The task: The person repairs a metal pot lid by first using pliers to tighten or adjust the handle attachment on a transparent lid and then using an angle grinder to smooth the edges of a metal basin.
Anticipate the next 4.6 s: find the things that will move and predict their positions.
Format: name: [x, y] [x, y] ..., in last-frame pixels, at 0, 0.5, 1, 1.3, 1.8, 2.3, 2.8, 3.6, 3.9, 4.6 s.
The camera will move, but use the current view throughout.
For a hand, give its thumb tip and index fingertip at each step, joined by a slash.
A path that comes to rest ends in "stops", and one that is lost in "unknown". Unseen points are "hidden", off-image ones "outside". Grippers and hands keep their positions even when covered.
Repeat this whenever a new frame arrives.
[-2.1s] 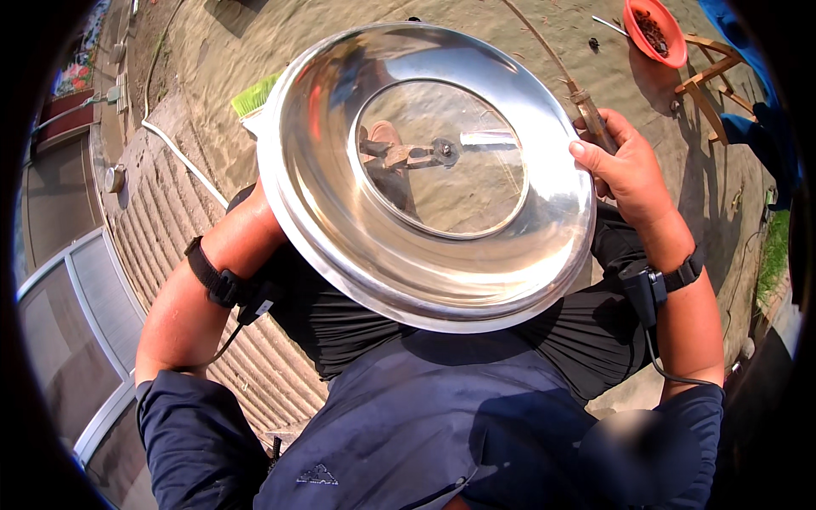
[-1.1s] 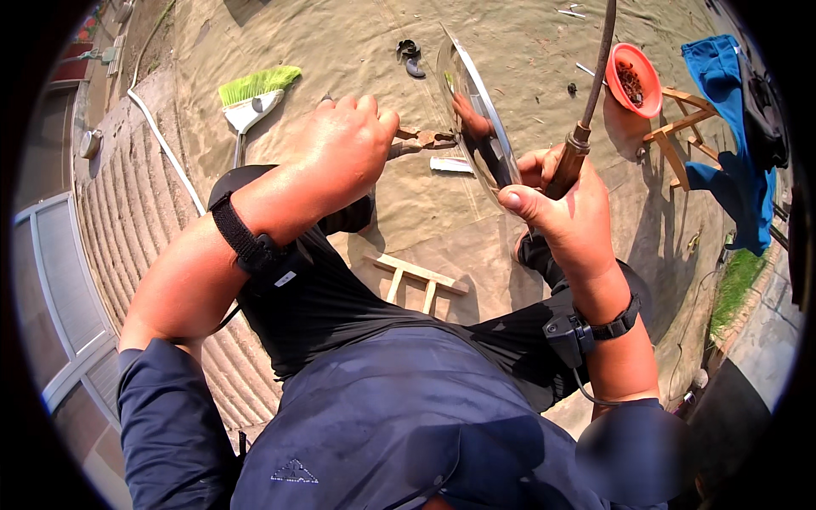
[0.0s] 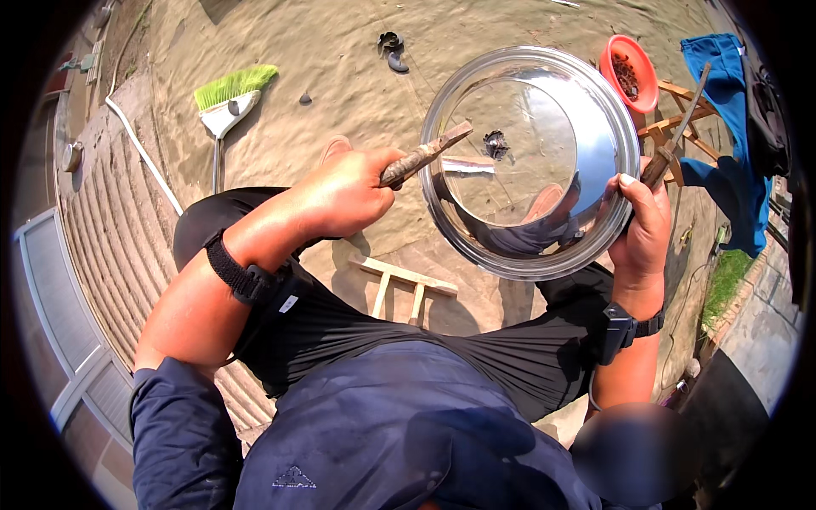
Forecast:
steel pot lid with glass center: [525, 158] [522, 163] [518, 168] [515, 169] [512, 166] [511, 159] [536, 150] [529, 162] [525, 167] [518, 178]
rusty pliers: [421, 156] [429, 161] [427, 170] [425, 181] [423, 178] [423, 174] [421, 140] [433, 166] [432, 176] [427, 192]
left hand: [375, 192]/[398, 176] [372, 182]/[401, 155] [398, 199]/[405, 178] [407, 217]/[417, 195] [413, 213]/[429, 205] [415, 214]/[433, 212] [385, 172]/[411, 135] [387, 186]/[417, 154] [387, 199]/[419, 167] [401, 215]/[413, 187]
right hand: [629, 172]/[627, 159] [626, 174]/[626, 168] [625, 165]/[623, 158] [632, 161]/[630, 155] [632, 159]/[630, 157] [631, 160]/[629, 155] [642, 158]/[641, 159] [633, 166]/[639, 161] [630, 167]/[635, 159] [614, 171]/[624, 163]

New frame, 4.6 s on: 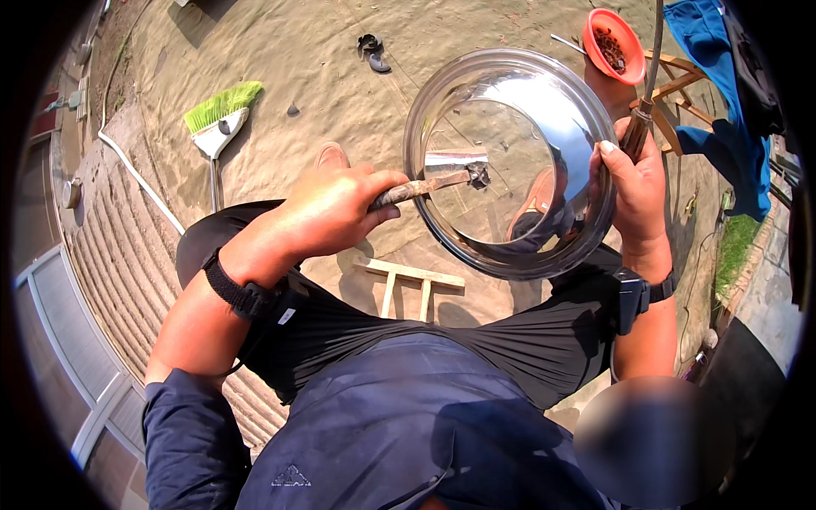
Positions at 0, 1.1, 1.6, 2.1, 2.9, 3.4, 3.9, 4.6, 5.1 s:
steel pot lid with glass center: [506, 164] [504, 158] [505, 152] [514, 135] [509, 120] [522, 123] [544, 123] [528, 117] [525, 125]
rusty pliers: [416, 189] [416, 193] [413, 191] [422, 192] [452, 213] [466, 198] [423, 137] stops
long screwdriver with wooden handle: [646, 102] [657, 108] [662, 109] [672, 107] [691, 121] [690, 114] [665, 97] [563, 82] [576, 90]
left hand: [393, 214]/[402, 186] [407, 227]/[414, 223] [408, 221]/[414, 217] [418, 217]/[427, 221] [421, 229]/[464, 259] [460, 237]/[488, 238] [380, 178]/[387, 135] [385, 169]/[386, 150] [404, 171]/[385, 168]
right hand: [603, 147]/[612, 137] [613, 143]/[622, 131] [615, 141]/[623, 131] [617, 138]/[631, 129] [632, 140]/[647, 133] [631, 135]/[644, 129] [609, 127]/[619, 122] [539, 136]/[560, 119] [543, 140]/[562, 123]

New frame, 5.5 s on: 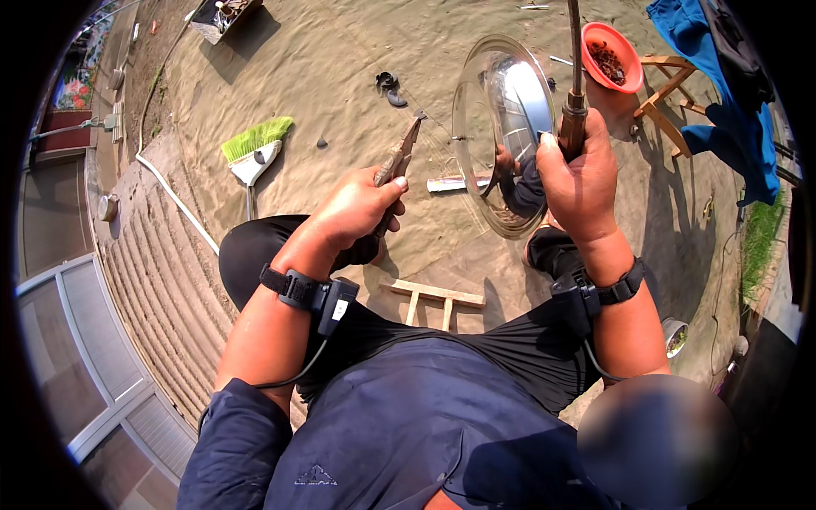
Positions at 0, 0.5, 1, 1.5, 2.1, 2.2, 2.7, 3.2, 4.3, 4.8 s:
steel pot lid with glass center: [502, 135] [514, 148] [503, 167] [501, 169] [509, 166] [514, 160] [531, 161] [537, 160] [539, 175] [537, 173]
rusty pliers: [399, 163] [394, 166] [425, 163] [427, 162] [427, 172] [428, 167] [454, 166] [455, 165] [450, 175] [447, 173]
long screwdriver with wooden handle: [576, 93] [627, 91] [619, 91] [612, 91] [610, 94] [605, 88] [581, 51] [592, 42] [587, 53] [584, 50]
left hand: [406, 184]/[403, 199] [379, 201]/[380, 170] [391, 195]/[397, 146] [392, 190]/[397, 153] [421, 201]/[422, 176] [422, 200]/[424, 176] [431, 205]/[438, 167] [419, 202]/[426, 141] [415, 207]/[428, 153] [413, 204]/[427, 158]
right hand: [547, 139]/[556, 124] [587, 128]/[594, 123] [587, 127]/[587, 124] [581, 127]/[581, 126] [599, 116]/[556, 111] [582, 130]/[544, 128] [506, 144]/[503, 136] [505, 152]/[513, 134] [504, 192]/[492, 157] [505, 194]/[494, 149]

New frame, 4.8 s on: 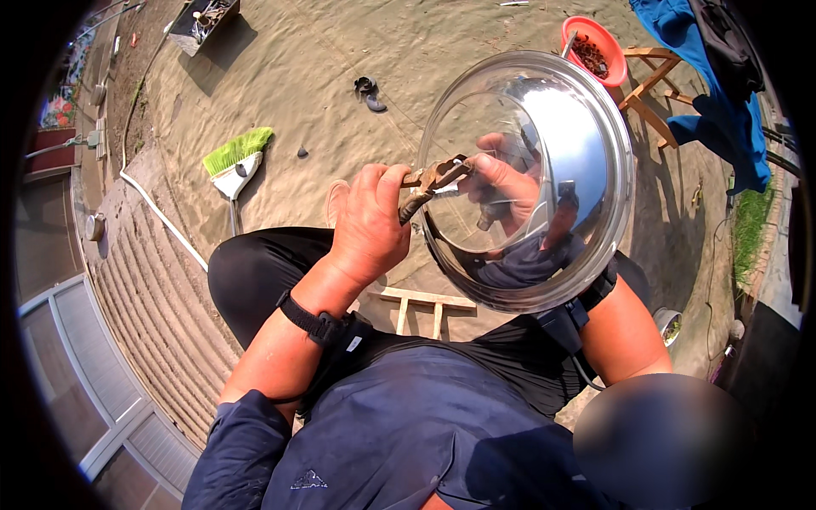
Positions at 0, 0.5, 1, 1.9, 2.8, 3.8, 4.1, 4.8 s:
steel pot lid with glass center: [520, 178] [418, 128] [378, 130] [399, 155] [412, 166] [408, 177] stops
rusty pliers: [428, 182] [389, 175] [346, 167] [366, 190] [342, 214] [342, 225] [363, 219] [345, 217]
long screwdriver with wooden handle: [567, 48] [562, 113] [530, 184] [494, 192] [500, 197] [490, 211] stops
left hand: [395, 215]/[406, 168] [406, 224]/[402, 196] [353, 225]/[361, 202] [359, 243]/[368, 222] [370, 239]/[366, 225] [371, 252]/[373, 228] [374, 252]/[371, 230] [374, 241]/[378, 211]
right hand: [487, 204]/[475, 157] [559, 163]/[554, 129] [571, 235]/[560, 189] [536, 232]/[523, 193] [537, 228]/[519, 197] [529, 248]/[502, 209] [530, 246]/[503, 207] [520, 245]/[499, 203]

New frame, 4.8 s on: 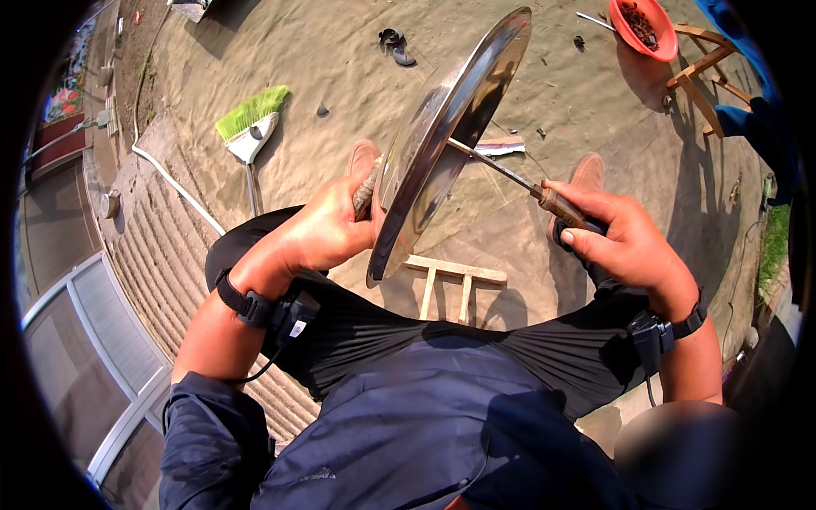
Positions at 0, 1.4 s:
steel pot lid with glass center: [444, 143] [414, 114]
rusty pliers: [369, 190] [384, 144]
left hand: [402, 218]/[408, 182] [395, 217]/[400, 167]

